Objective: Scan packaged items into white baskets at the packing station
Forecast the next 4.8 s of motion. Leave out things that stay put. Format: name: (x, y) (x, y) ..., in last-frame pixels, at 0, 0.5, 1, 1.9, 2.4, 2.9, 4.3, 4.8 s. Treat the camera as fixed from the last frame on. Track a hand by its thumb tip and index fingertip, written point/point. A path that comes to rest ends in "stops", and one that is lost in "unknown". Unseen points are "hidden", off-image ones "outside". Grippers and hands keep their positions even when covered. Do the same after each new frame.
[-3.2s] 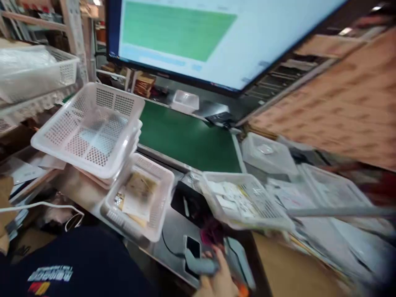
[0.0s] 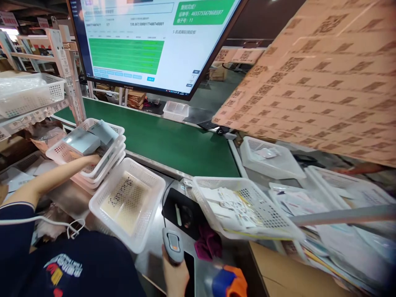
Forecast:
gray barcode scanner: (173, 246) (153, 244) (152, 245) (148, 234) (132, 214) (111, 197) (132, 219) (118, 194)
light blue box: (82, 142) (82, 142) (82, 142) (82, 142) (82, 142) (85, 150) (114, 170) (114, 170)
light blue box: (104, 134) (104, 134) (104, 134) (104, 134) (104, 134) (104, 134) hidden (99, 140)
white barcode slip: hidden hidden (101, 149) (110, 190) (117, 222) stops
right hand: (164, 245)/(168, 248) (146, 247)/(149, 246) (145, 246)/(149, 242) (149, 245)/(147, 238) (132, 226)/(130, 217) (119, 210)/(110, 195) (135, 230)/(129, 213) (123, 206)/(116, 193)

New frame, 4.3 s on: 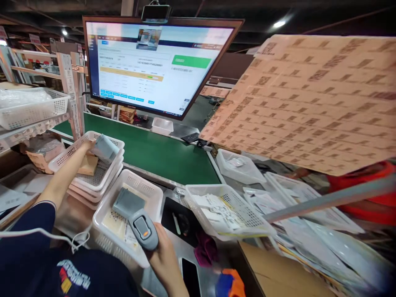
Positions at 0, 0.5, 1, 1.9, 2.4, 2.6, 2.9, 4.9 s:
gray barcode scanner: (144, 229) (132, 205) (128, 203) (172, 253) (189, 266) (189, 262) (172, 242) (173, 204)
light blue box: hidden (101, 151) (106, 150) (129, 227) (130, 215) (130, 220) stops
tan cardboard product box: (87, 165) (87, 165) (87, 165) (87, 165) (87, 165) (87, 165) (88, 162) (138, 189)
right hand: (148, 241)/(140, 224) (137, 216)/(130, 203) (131, 218)/(128, 206) (160, 257)/(163, 245) (169, 261)/(175, 261) (171, 256)/(177, 257) (157, 242)/(163, 240) (159, 208)/(163, 201)

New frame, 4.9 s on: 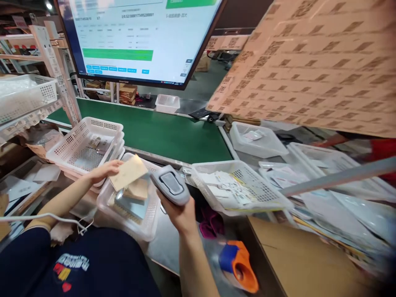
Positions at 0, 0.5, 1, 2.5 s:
gray barcode scanner: (171, 185) (170, 208) (182, 218) (144, 175)
tan cardboard product box: (128, 172) (135, 184) (136, 204) (139, 193)
small clear bagged item: (99, 145) (99, 145) (99, 145) (121, 142)
left hand: (119, 173)/(126, 167) (123, 179)/(131, 187) (129, 208)/(137, 198) (118, 143)/(120, 139)
right hand: (155, 190)/(160, 182) (166, 214)/(168, 210) (171, 222)/(173, 210) (149, 187)/(145, 177)

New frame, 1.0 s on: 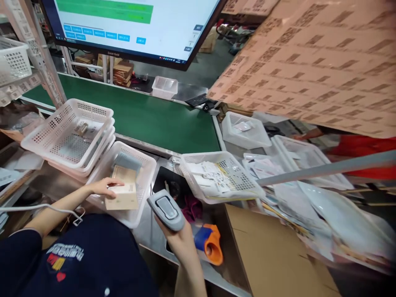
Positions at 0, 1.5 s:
gray barcode scanner: (166, 210) (131, 169)
tan cardboard product box: (121, 196) (124, 187)
small clear bagged item: (87, 130) (107, 131)
left hand: (116, 197)/(124, 187) (104, 132)/(107, 126)
right hand: (155, 214)/(158, 201) (135, 181)/(131, 171)

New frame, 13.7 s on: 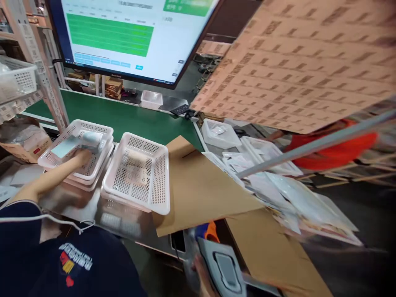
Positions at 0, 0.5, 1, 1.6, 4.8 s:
gray barcode scanner: hidden (153, 204) (155, 205) (173, 201) (179, 195)
white barcode slip: hidden (135, 160) (130, 185) (130, 185) hidden
flat light blue packet: (66, 147) (66, 147) (63, 146) (124, 160) hidden
light blue box: (91, 140) (91, 140) (91, 140) (91, 140) (137, 163)
left hand: (90, 156)/(89, 157) (119, 155)/(121, 152) (91, 148)/(86, 133) (98, 165)/(106, 172) (115, 167)/(126, 175)

